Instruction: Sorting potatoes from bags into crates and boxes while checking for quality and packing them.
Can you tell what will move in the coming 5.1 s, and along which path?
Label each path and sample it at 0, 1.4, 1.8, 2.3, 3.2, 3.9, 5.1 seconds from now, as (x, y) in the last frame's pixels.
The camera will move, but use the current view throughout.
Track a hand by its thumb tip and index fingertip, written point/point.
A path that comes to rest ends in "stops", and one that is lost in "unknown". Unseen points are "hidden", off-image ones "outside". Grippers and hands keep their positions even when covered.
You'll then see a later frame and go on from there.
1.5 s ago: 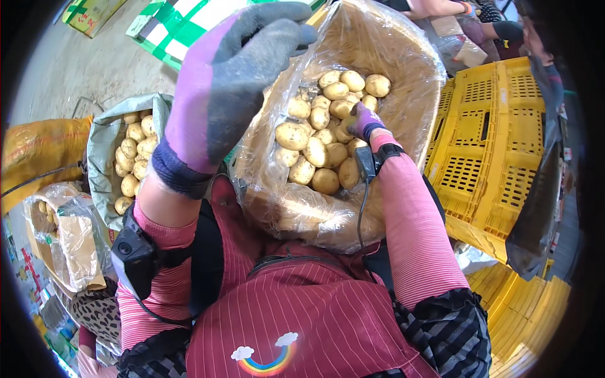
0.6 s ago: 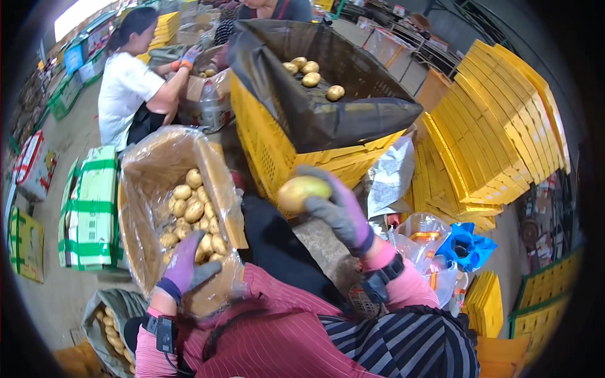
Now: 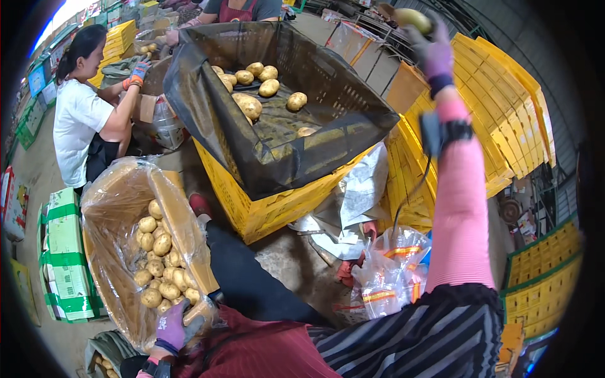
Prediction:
potato with dark spots: (133, 255) (133, 255) (133, 255) (135, 252) (110, 274) (67, 321) (96, 328)
left hand: (203, 321)/(187, 303) (56, 316)/(58, 295) (57, 324)/(59, 300) (73, 324)/(70, 307) (95, 308)/(82, 292) (82, 315)/(60, 309) (92, 313)/(94, 292)
right hand: (403, 25)/(426, 11) (149, 289)/(138, 276) (158, 304)/(143, 290) (147, 248)/(139, 235) (113, 249)/(118, 261) (123, 222)/(125, 211) (111, 285)/(93, 260)

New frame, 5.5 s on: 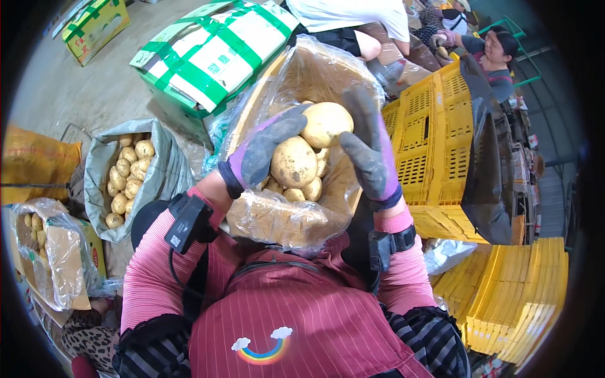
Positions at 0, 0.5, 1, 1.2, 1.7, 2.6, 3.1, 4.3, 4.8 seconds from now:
potato with dark spots: (294, 162) (318, 163) (317, 137) (317, 134) (315, 128) (310, 133) (389, 160) hidden hidden
smooth round potato: (326, 124) (338, 153) (313, 181) (320, 179) (323, 186) (325, 185) (360, 205) (368, 186) (521, 238)
left hand: (301, 114)/(320, 112) (303, 135)/(319, 119) (295, 123)/(307, 114) (289, 118)/(308, 107) (305, 148)/(310, 102) (304, 126)/(309, 98) (333, 143)/(350, 132) (360, 179)/(358, 155) (306, 230)/(309, 202)
right hand: (345, 135)/(363, 90) (355, 155)/(339, 130) (315, 153)/(326, 125) (324, 149)/(332, 123) (329, 152)/(334, 119) (343, 142)/(314, 128) (396, 164)/(349, 148) (370, 211)/(378, 169) (527, 263)/(516, 216)

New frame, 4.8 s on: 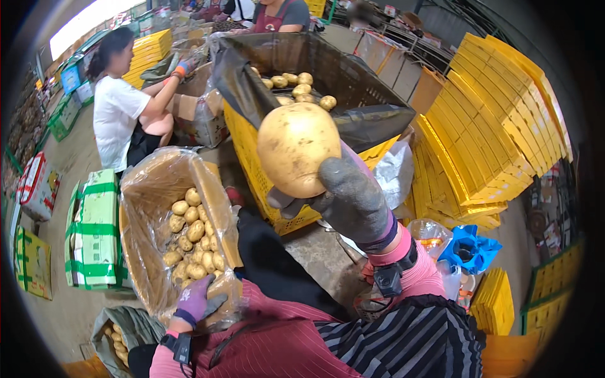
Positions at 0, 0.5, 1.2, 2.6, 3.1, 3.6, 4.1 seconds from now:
smooth round potato: (299, 149) (434, 34) hidden hidden hidden hidden hidden
oblong yellow potato: hidden hidden hidden (113, 269) (127, 266) (117, 259) (117, 259)
left hand: (225, 300)/(214, 279) (224, 300)/(211, 283) (211, 291)/(204, 282) (88, 259)/(88, 247) (96, 259)/(103, 247) (93, 254)/(99, 242) (92, 258)/(103, 246)
right hand: (334, 163)/(281, 135) (438, 33)/(434, 35) (326, 169)/(325, 144) (197, 265)/(190, 256) (168, 227)/(169, 236) (194, 271)/(182, 265) (195, 266)/(184, 257)

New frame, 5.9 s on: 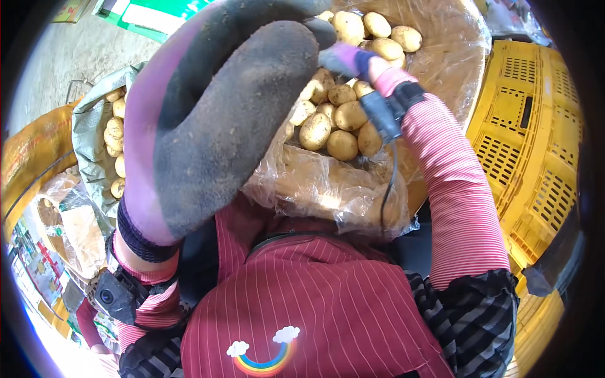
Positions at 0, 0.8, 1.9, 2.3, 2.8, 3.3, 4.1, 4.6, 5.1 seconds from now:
right hand: (322, 72)/(309, 65) (347, 119)/(340, 101) (346, 108)/(340, 86) (341, 148)/(342, 130) (370, 43)/(369, 42) (351, 138)/(345, 128) (353, 134)/(349, 128) (360, 108)/(339, 71) (413, 56)/(361, 38)

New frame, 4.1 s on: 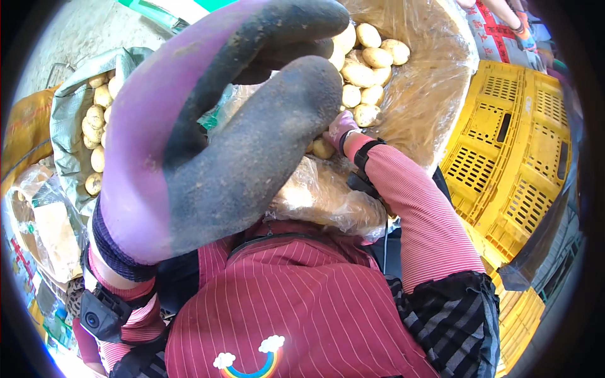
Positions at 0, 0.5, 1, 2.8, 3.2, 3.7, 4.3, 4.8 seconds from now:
large potato with dirt patches: hidden (347, 103) (364, 97) (457, 112) (444, 86) (431, 82) (459, 90) (437, 80)
left hand: (299, 65)/(305, 10) (311, 79)/(330, 30) (351, 57)/(348, 46) (445, 95)/(440, 65) (432, 105)/(433, 52) (408, 118)/(418, 35) (426, 94)/(427, 41) (450, 105)/(443, 54)
right hand: (336, 140)/(331, 134) (358, 116)/(340, 79) (420, 77)/(374, 52) (492, 157)/(480, 93) (456, 134)/(474, 85) (421, 132)/(461, 84) (489, 137)/(480, 80) (475, 136)/(466, 84)

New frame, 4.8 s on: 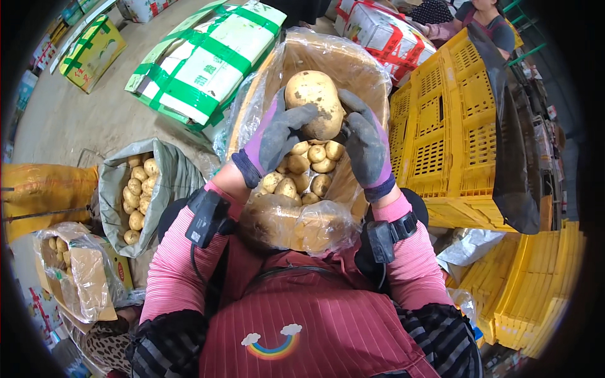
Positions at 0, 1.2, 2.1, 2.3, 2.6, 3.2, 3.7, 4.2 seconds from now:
large potato with dirt patches: (314, 103) (327, 115) (299, 107) (323, 120) (339, 112) (409, 145) (491, 226) (498, 245)
left hand: (316, 109)/(316, 88) (298, 118)/(304, 94) (269, 81)/(286, 79) (301, 91)/(304, 93) (293, 94)/(303, 92) (322, 154)/(321, 143) (314, 189)/(306, 173) (480, 20)/outside
right hand: (355, 116)/(342, 94) (366, 101)/(330, 100) (328, 119)/(334, 92) (329, 121)/(340, 94) (370, 103)/(335, 101) (450, 161)/(418, 120) (514, 248)/(498, 208) (514, 266)/(505, 233)

